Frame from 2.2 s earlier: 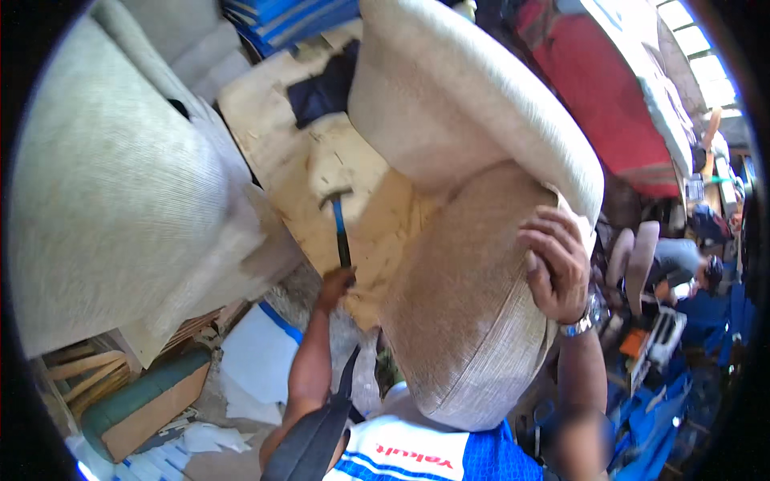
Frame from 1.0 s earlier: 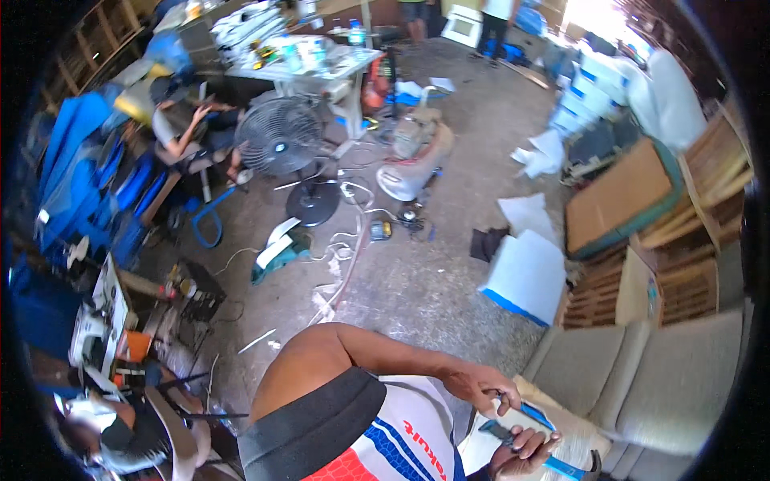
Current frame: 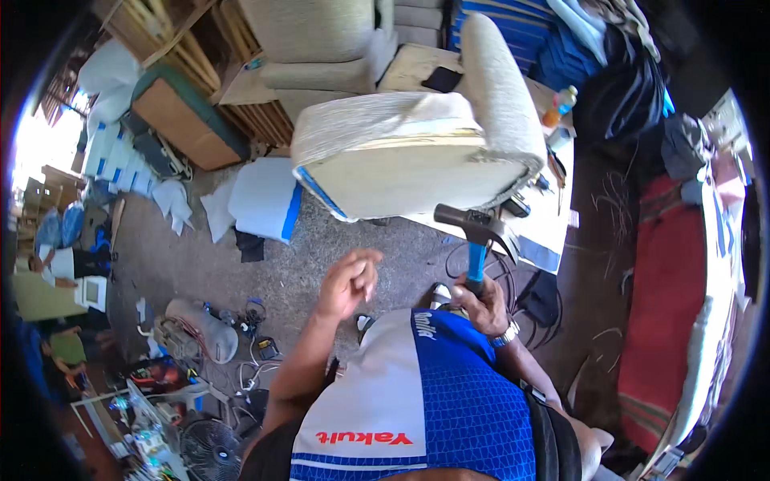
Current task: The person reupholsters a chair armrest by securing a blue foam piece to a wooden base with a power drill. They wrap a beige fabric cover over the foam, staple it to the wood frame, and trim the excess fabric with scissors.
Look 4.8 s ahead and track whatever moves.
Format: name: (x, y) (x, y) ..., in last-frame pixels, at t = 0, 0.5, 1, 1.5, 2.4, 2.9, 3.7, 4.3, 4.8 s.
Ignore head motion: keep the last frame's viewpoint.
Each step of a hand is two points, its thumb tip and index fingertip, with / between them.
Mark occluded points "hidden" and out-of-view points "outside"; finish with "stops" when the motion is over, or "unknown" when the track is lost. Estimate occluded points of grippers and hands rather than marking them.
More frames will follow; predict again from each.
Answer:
blue-handled claw hammer: (478, 250) (525, 201) hidden hidden (518, 259) (531, 232) stops
yellow cordless drill: hidden hidden hidden hidden (514, 179) (520, 181) (570, 288) (515, 315) (509, 310)
chair armrest with beige fabric cover: (385, 138) (364, 137) (371, 148) (376, 147) (349, 142) (362, 149) (373, 131) stops
left hand: (353, 264)/(367, 255) (443, 121)/(428, 109) (445, 119)/(432, 114) (452, 125)/(441, 115) (385, 114)/(386, 105) (385, 125)/(391, 112) (415, 150)/(420, 145) (414, 278)/(419, 267) (425, 204)/(428, 203)
right hand: (451, 289)/(452, 288) (531, 246)/(535, 241) (616, 186)/(592, 192) (605, 215)/(590, 224) (508, 269)/(513, 276) (507, 190)/(523, 196) (549, 281)/(548, 281) (492, 317)/(497, 311) (485, 315)/(492, 302)

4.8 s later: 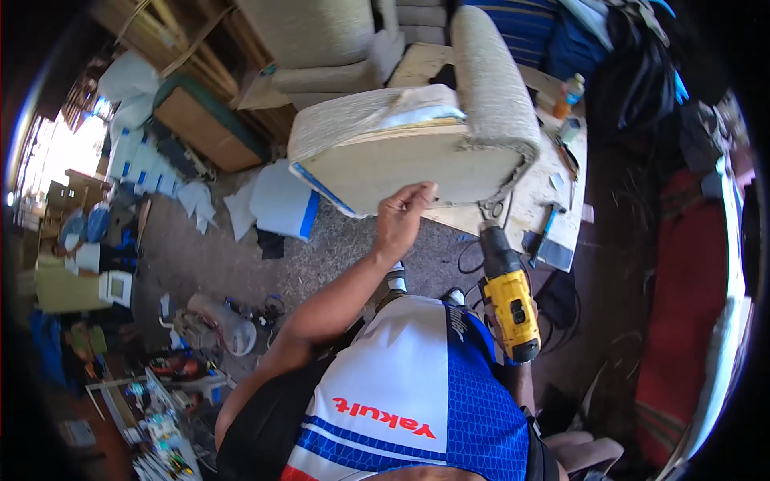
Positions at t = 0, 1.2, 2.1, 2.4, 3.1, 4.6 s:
yellow cordless drill: (509, 301) (495, 308) (462, 262) (453, 239) (442, 240) (440, 235)
small black screw: (434, 198) (449, 192) (454, 159) (442, 143) (454, 144) (453, 142)
left hand: (426, 192)/(431, 190) (441, 178)/(450, 197) (454, 166)/(462, 173) (435, 148)/(440, 159) (437, 130)/(430, 119) (437, 125)/(424, 123)
right hand: (487, 306)/(496, 293) (480, 306)/(492, 272) (442, 270)/(458, 250) (437, 250)/(454, 224) (428, 249)/(447, 226) (430, 248)/(450, 227)

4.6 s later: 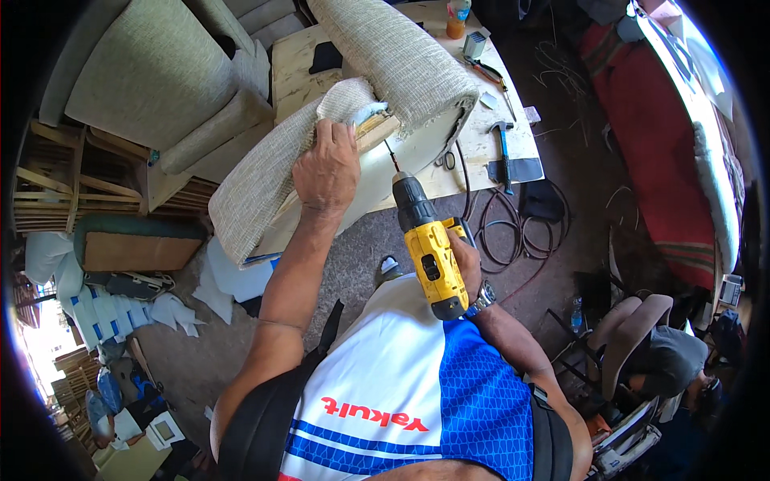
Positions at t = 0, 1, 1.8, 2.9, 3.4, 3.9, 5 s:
yellow cordless drill: (430, 253) (497, 282) (543, 215) (500, 264) (453, 248) (445, 240) (437, 245)
left hand: (353, 131)/(338, 138) (424, 269)/(429, 269) (438, 186)/(434, 178) (373, 123)/(348, 125) (352, 111)/(339, 117) (355, 109)/(339, 112) (355, 110)/(338, 111)
right hand: (421, 261)/(428, 229) (484, 293)/(493, 292) (536, 231)/(538, 231) (487, 280)/(492, 268) (440, 256)/(442, 237) (428, 250)/(435, 225) (422, 251)/(430, 223)

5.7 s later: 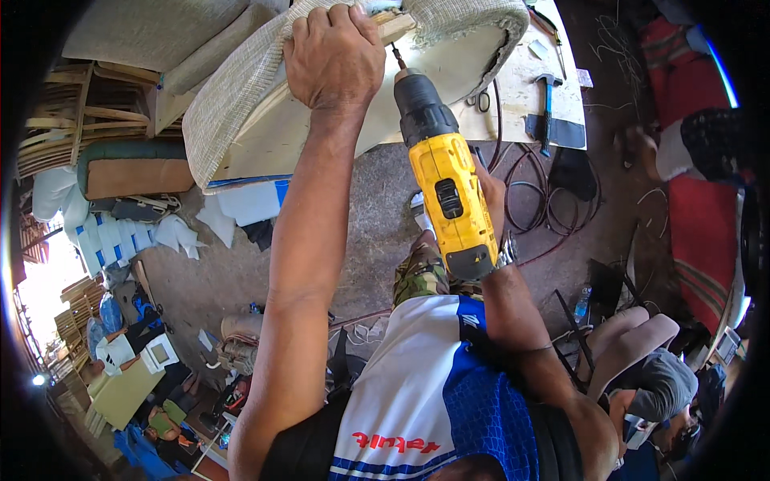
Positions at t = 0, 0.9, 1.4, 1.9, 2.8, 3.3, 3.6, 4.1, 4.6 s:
yellow cordless drill: (446, 183) (441, 167) (535, 228) (513, 186) (417, 175) (426, 175) stops
chair armrest with beige fabric cover: (262, 84) (256, 85) (267, 78) (256, 67) (311, 71) (319, 69) (321, 71) (323, 68) (308, 71)
left hand: (361, 11)/(342, 17) (358, 12)/(340, 17) (418, 47)/(377, 30) (373, 32)/(356, 23) outside outside outside outside outside
right hand: (427, 190)/(441, 167) (430, 173)/(443, 155) (528, 242)/(532, 229) (503, 203)/(515, 174) (415, 183)/(433, 146) (420, 183)/(439, 145) (417, 185)/(435, 144) (420, 184)/(438, 145) (430, 180)/(444, 144)

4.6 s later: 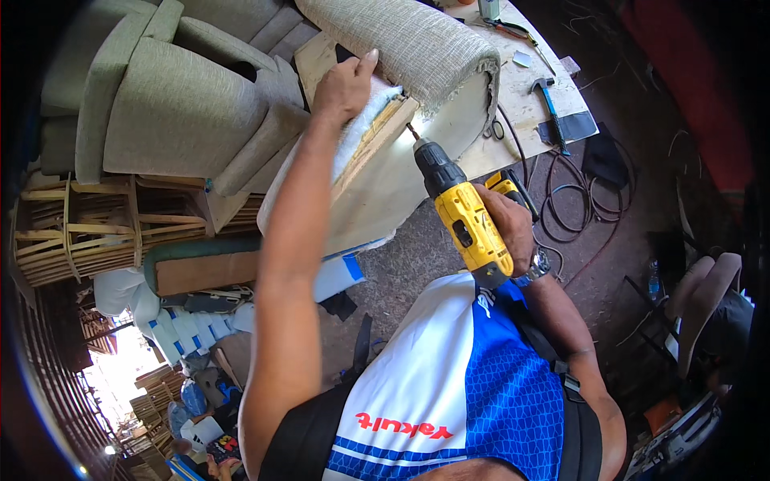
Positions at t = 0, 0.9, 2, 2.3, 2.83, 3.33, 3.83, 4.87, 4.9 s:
yellow cordless drill: (464, 216) (466, 286) (477, 299) (479, 284) (570, 205) (532, 115) (524, 89) (536, 61) (536, 61)
chair armrest with beige fabric cover: (343, 162) (340, 146) (344, 151) (348, 149) (352, 134) (338, 142) (328, 147) (341, 163) (344, 160)
left hand: (375, 57)/(365, 70) (348, 88)/(369, 110) (349, 110)/(357, 126) (357, 109)/(364, 120) (352, 94)/(351, 76) (420, 126)/(360, 91) (403, 107)/(331, 108) (483, 141)/(472, 134) (486, 138)/(475, 131)
right hand: (468, 221)/(469, 189) (457, 259)/(458, 229) (474, 248)/(474, 226) (475, 241)/(473, 215) (568, 226)/(579, 204) (551, 133)/(541, 103) (538, 107)/(529, 90) (442, 88)/(432, 83) (443, 87)/(440, 83)

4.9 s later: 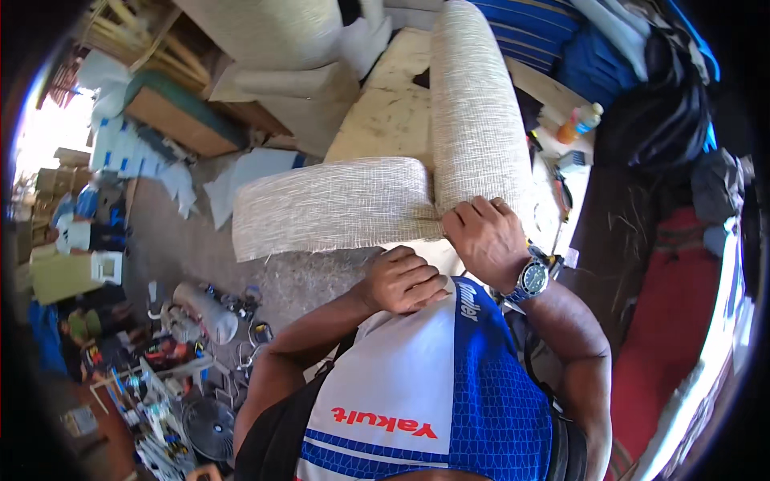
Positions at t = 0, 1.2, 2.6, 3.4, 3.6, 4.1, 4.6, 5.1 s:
chair armrest with beige fabric cover: (337, 207) (345, 219) (355, 215) (378, 227) (370, 222) (387, 227) (384, 217) (354, 205)
left hand: (442, 291)/(439, 282) (447, 303)/(453, 295) (459, 266)/(449, 228) (439, 215)/(450, 225) (457, 229)/(461, 236) (453, 207)/(472, 216) (437, 198)/(444, 210) (437, 222)/(441, 228)
right hand: (456, 233)/(459, 228) (441, 276)/(452, 266) (456, 266)/(468, 266) (459, 271)/(471, 265) (457, 275)/(470, 268) (441, 294)/(460, 287) (437, 269)/(450, 263) (434, 265)/(447, 260)

